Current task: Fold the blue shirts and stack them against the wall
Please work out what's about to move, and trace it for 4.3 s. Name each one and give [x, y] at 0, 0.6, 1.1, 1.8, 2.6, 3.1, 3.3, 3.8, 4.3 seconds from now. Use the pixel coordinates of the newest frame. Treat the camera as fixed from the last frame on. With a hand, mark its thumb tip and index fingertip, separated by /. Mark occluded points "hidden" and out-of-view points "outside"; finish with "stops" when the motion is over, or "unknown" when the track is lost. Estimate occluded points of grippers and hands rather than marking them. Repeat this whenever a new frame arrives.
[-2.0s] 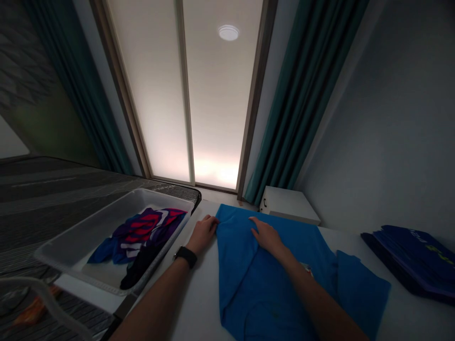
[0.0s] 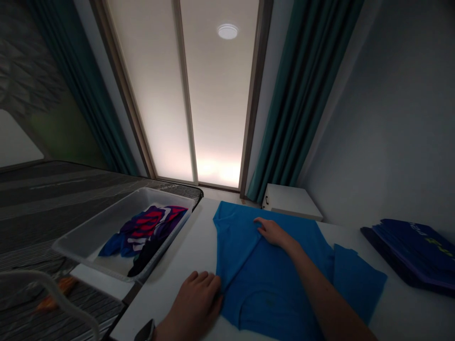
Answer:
left hand: [218, 297]/[218, 297] [207, 272]/[213, 272] [237, 276]/[235, 248] [227, 240]/[226, 224] [226, 238]/[225, 223] [214, 231]/[216, 219] [214, 229]/[219, 217] [224, 240]/[223, 221] [237, 260]/[238, 233]
right hand: [259, 228]/[253, 221] [260, 224]/[255, 217] [233, 239]/[233, 225] [233, 239]/[233, 225] [228, 225]/[230, 214] [220, 246]/[222, 227] [216, 257]/[217, 235] [239, 248]/[242, 229] [245, 251]/[250, 231]

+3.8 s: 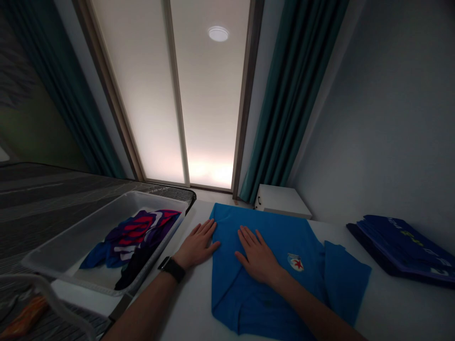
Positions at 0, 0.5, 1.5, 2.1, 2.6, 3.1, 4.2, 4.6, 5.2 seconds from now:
left hand: [219, 243]/[218, 223] [233, 263]/[233, 236] [225, 250]/[224, 231] [220, 241]/[218, 226] stops

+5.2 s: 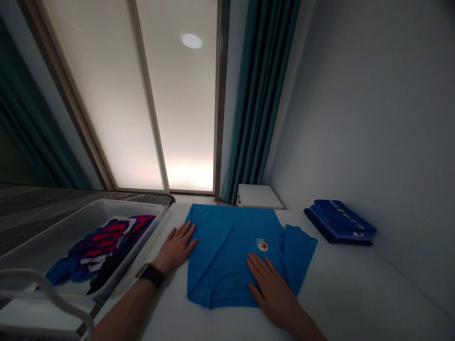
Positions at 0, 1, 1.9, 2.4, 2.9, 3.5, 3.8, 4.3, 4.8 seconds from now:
left hand: [197, 240]/[196, 225] [213, 301]/[220, 269] [197, 303]/[212, 279] outside/[215, 306] [202, 333]/[221, 297] [246, 289]/[252, 262] [250, 281]/[255, 262] [260, 264]/[265, 262] [258, 264]/[265, 263]
right hand: [248, 284]/[247, 259] [253, 285]/[250, 258] [263, 301]/[258, 269] [263, 302]/[259, 271] [262, 302]/[258, 270] [261, 302]/[258, 270] [266, 293]/[263, 269] [272, 283]/[262, 270] [288, 230]/[285, 229]

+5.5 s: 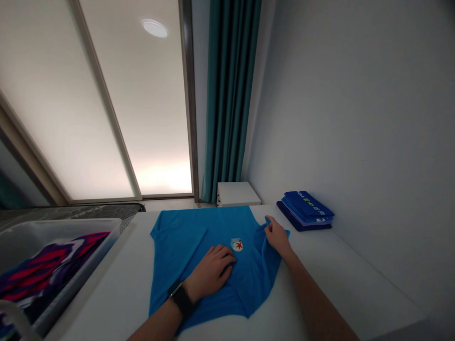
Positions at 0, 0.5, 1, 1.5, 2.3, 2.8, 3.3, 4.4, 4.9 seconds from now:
left hand: [230, 268]/[238, 265] [231, 269]/[238, 265] [232, 250]/[236, 249] [241, 229]/[243, 225] [243, 226]/[243, 227] [241, 229]/[242, 232] [245, 215]/[244, 219] [235, 231]/[236, 230] [225, 225]/[227, 223]
right hand: [269, 227]/[265, 217] [243, 238]/[236, 225] [249, 235]/[241, 231] [253, 232]/[246, 229] [269, 230]/[261, 220] [265, 234]/[256, 220] [267, 226]/[261, 217] [247, 222]/[245, 222] [242, 217]/[239, 212]

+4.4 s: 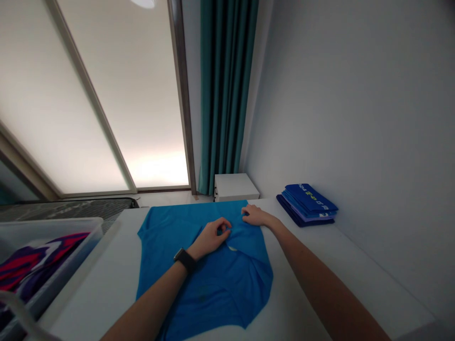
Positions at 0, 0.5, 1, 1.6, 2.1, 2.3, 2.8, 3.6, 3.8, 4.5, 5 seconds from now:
left hand: [230, 230]/[231, 229] [220, 223]/[222, 221] [228, 231]/[233, 229] [219, 227]/[222, 224] [215, 225]/[220, 226] [215, 225]/[220, 226] [215, 225]/[220, 226] [260, 292]/[258, 293] [256, 291]/[257, 293] [252, 295]/[252, 297] [216, 220]/[216, 225]
right hand: [244, 218]/[243, 218] [239, 212]/[236, 207] [247, 214]/[243, 208] [245, 215]/[241, 211] [248, 213]/[244, 210] [257, 212]/[250, 208] [253, 215]/[246, 212] [252, 215]/[246, 214] [252, 215]/[246, 213] [253, 217]/[247, 212] [255, 217]/[249, 213]

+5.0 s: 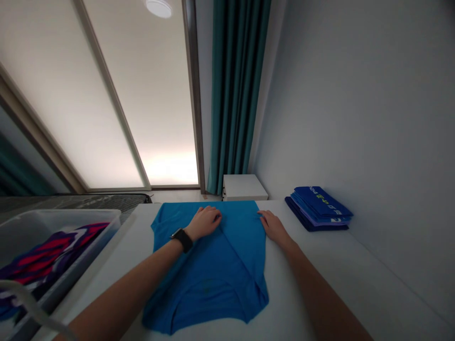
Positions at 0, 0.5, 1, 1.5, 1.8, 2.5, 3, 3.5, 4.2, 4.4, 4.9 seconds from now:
left hand: [222, 218]/[222, 222] [224, 216]/[223, 220] [223, 217]/[224, 220] [223, 216]/[223, 219] [222, 217]/[223, 219] [230, 227]/[233, 218] [259, 295]/[261, 259] [223, 234]/[225, 221] [216, 231]/[222, 224] [215, 231]/[222, 226] [219, 216]/[223, 215]
right hand: [262, 217]/[256, 213] [262, 217]/[256, 212] [251, 246]/[245, 240] [269, 292]/[264, 292] [269, 298]/[264, 301] [271, 302]/[267, 309] [270, 304]/[258, 295] [269, 298]/[264, 299] [273, 295]/[269, 302] [270, 298]/[268, 303] [270, 256]/[263, 254]

